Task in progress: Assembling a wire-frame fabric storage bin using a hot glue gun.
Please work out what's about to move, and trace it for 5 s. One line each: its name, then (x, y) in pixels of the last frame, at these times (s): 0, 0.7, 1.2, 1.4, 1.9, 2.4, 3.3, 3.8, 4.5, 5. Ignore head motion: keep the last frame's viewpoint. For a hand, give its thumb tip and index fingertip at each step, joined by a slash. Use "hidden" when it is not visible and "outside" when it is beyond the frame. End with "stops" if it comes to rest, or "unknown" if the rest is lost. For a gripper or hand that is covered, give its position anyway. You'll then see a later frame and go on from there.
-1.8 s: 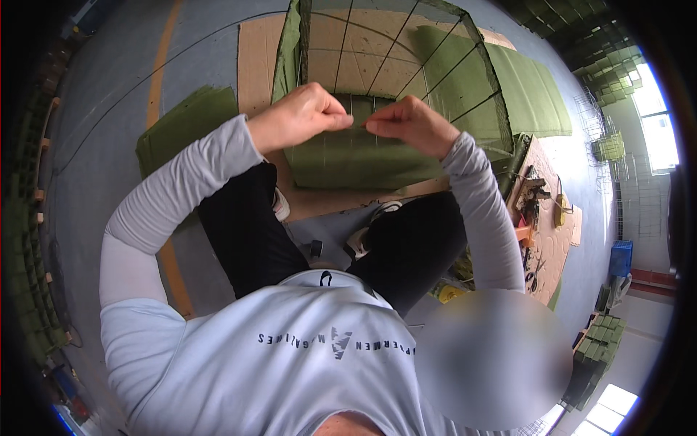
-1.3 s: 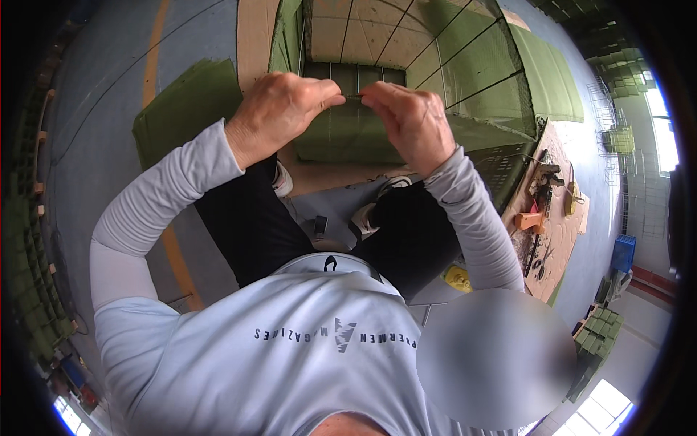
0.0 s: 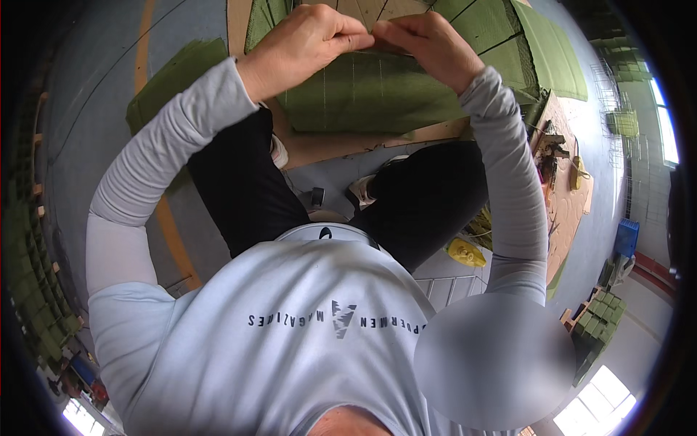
green fabric wire-frame bin: (381, 46) (370, 34) (380, 26) (396, 20) (403, 18) (398, 16) (395, 21) (382, 22) (381, 3) (398, 7)
left hand: (360, 41)/(354, 36) (350, 52)/(358, 38) (349, 55)/(361, 39) (382, 89)/(400, 43) (423, 55)/(371, 85) (433, 100)/(416, 47) (374, 84)/(359, 32) outside (373, 67)/(343, 69) (422, 74)/(355, 80)
right hand: (376, 42)/(376, 43) (376, 47)/(385, 50) (416, 32)/(416, 20) (406, 83)/(419, 48) (377, 78)/(377, 77) (440, 78)/(467, 83) (480, 61)/(483, 82) (480, 33)/(491, 36) (382, 62)/(411, 64) (414, 50)/(440, 65)

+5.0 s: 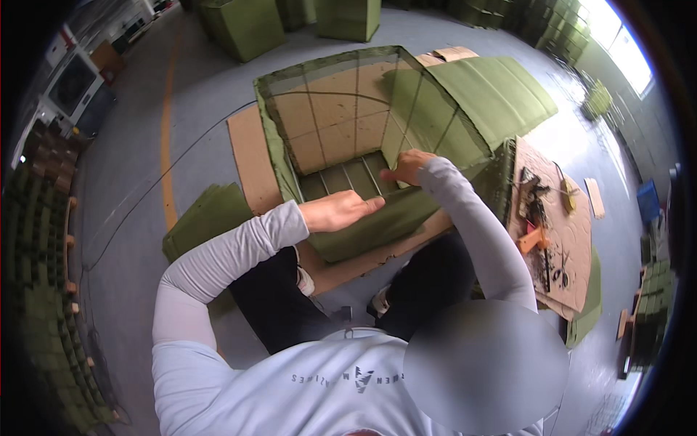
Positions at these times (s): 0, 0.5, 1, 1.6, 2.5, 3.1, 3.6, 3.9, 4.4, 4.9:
green fabric wire-frame bin: (359, 147) (361, 151) (362, 156) (361, 161) (356, 157) (373, 166) (372, 166) (382, 154) (384, 140) (376, 152)
left hand: (385, 204)/(342, 221) (340, 237)/(326, 195) (345, 215)/(329, 210) (335, 217)/(331, 209) (308, 226)/(309, 216) (358, 230)/(351, 218) (333, 232)/(335, 217) (329, 192)/(333, 177) (296, 73)/(281, 66) (282, 73)/(275, 74)
right hand: (383, 176)/(409, 177) (351, 196)/(383, 197) (348, 189)/(354, 187) (347, 213)/(350, 207) (345, 217)/(343, 208) (348, 216)/(366, 218) (345, 239)/(347, 229) (363, 213)/(364, 206) (427, 175)/(435, 184) (455, 132)/(461, 122)

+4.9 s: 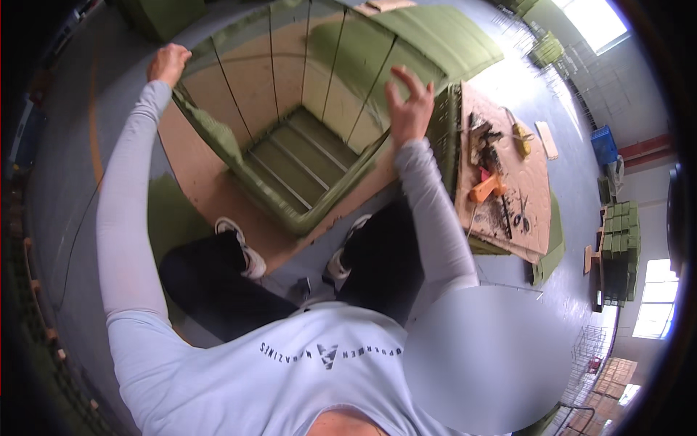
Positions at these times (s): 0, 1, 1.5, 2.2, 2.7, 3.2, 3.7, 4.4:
green fabric wire-frame bin: (305, 114) (278, 146) (284, 130) (279, 142) (281, 151) (279, 157) (276, 165) (282, 149)
left hand: (190, 52)/(184, 54) (284, 197)/(276, 171) (333, 187)/(318, 182) (284, 184)/(288, 167) (288, 148)/(285, 146) (281, 168)/(284, 155) (262, 167)/(264, 154) (306, 159)/(303, 155)
right hand: (391, 82)/(397, 70) (304, 210)/(323, 180) (329, 179)/(352, 183) (322, 182)/(317, 173) (300, 162)/(314, 158) (298, 163)/(301, 162) (277, 172)/(282, 163) (314, 159)/(320, 158)

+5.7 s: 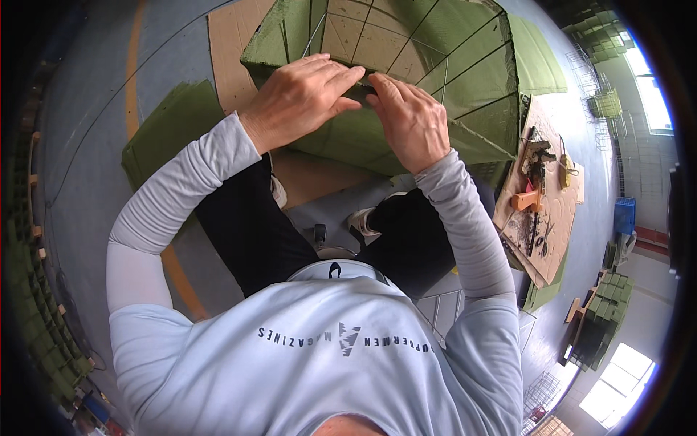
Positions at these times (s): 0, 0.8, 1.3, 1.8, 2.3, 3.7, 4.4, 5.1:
green fabric wire-frame bin: (381, 74) (394, 66) (393, 65) (389, 50) (400, 47) (387, 43) (378, 139) (362, 148)
left hand: (353, 100)/(361, 69) (399, 128)/(396, 66) (431, 65)/(395, 74) (410, 123)/(364, 94) (415, 111)/(403, 69) outside (255, 82)/(219, 45) (371, 245)/(387, 227)
right hand: (366, 95)/(377, 85) (383, 119)/(403, 102) (367, 108)/(363, 90) (405, 132)/(433, 127) (430, 107)/(445, 92) (513, 50)/(510, 49) (488, 167)/(507, 137) (505, 257)/(508, 246)

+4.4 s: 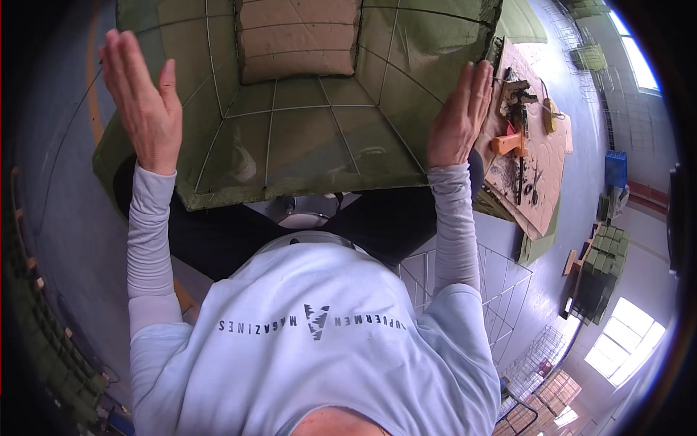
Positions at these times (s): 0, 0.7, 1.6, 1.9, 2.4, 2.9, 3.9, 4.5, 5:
green fabric wire-frame bin: (305, 82) (301, 99) (319, 96) (328, 92) (321, 90) (328, 99) (304, 104) stops
orange hot glue gun: (514, 134) (514, 134) (514, 134) (514, 134) (514, 134) (527, 147) (535, 192) (519, 191) (516, 195)
left hand: (167, 56)/(124, 35) (329, 204)/(344, 182) (353, 194)/(370, 180) (355, 193)/(370, 180) (354, 191)/(366, 179) (356, 195)/(366, 181) (409, 191)/(418, 181) (404, 190)/(417, 180) (404, 191)/(423, 183)
right hand: (454, 103)/(470, 64) (488, 206)/(491, 193) (444, 234)/(428, 233) (453, 233)/(435, 226) (498, 200)/(496, 197) (508, 133)/(507, 142) (526, 233)/(531, 201) (508, 241)/(514, 211) (505, 243)/(510, 214)

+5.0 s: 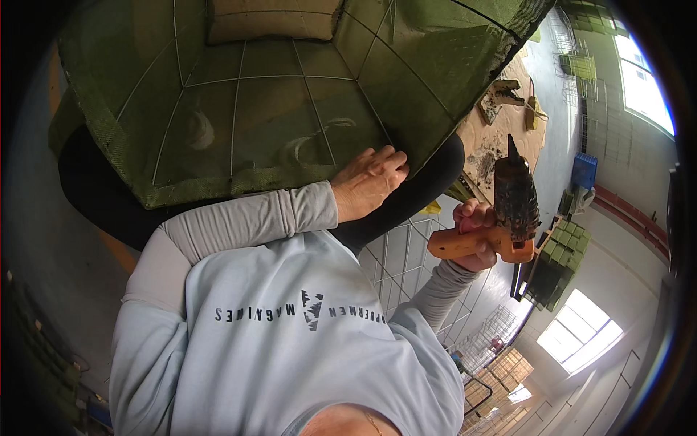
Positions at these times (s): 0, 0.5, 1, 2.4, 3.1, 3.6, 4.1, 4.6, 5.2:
green fabric wire-frame bin: (278, 76) (280, 77) (279, 76) (281, 73) (285, 83) (276, 82) (277, 82) (271, 83) (261, 84)
orange hot glue gun: (505, 221) (511, 226) (512, 228) (515, 234) (489, 256) (419, 173) (402, 149) (396, 155) (305, 133)
left hand: (377, 181)/(398, 174) (378, 181)/(399, 173) (381, 178)/(395, 172) (388, 183)/(402, 170) (339, 178)/(337, 152) (322, 180)/(326, 170) (312, 190)/(324, 182) (275, 179)/(275, 161) (239, 188)/(245, 173)
right hand: (478, 251)/(487, 223) (480, 256)/(489, 231) (479, 255)/(488, 231) (474, 246)/(482, 217) (451, 256)/(456, 220) (416, 218)/(405, 192) (431, 221)/(421, 209) (429, 220)/(423, 209) (401, 194)/(391, 185)

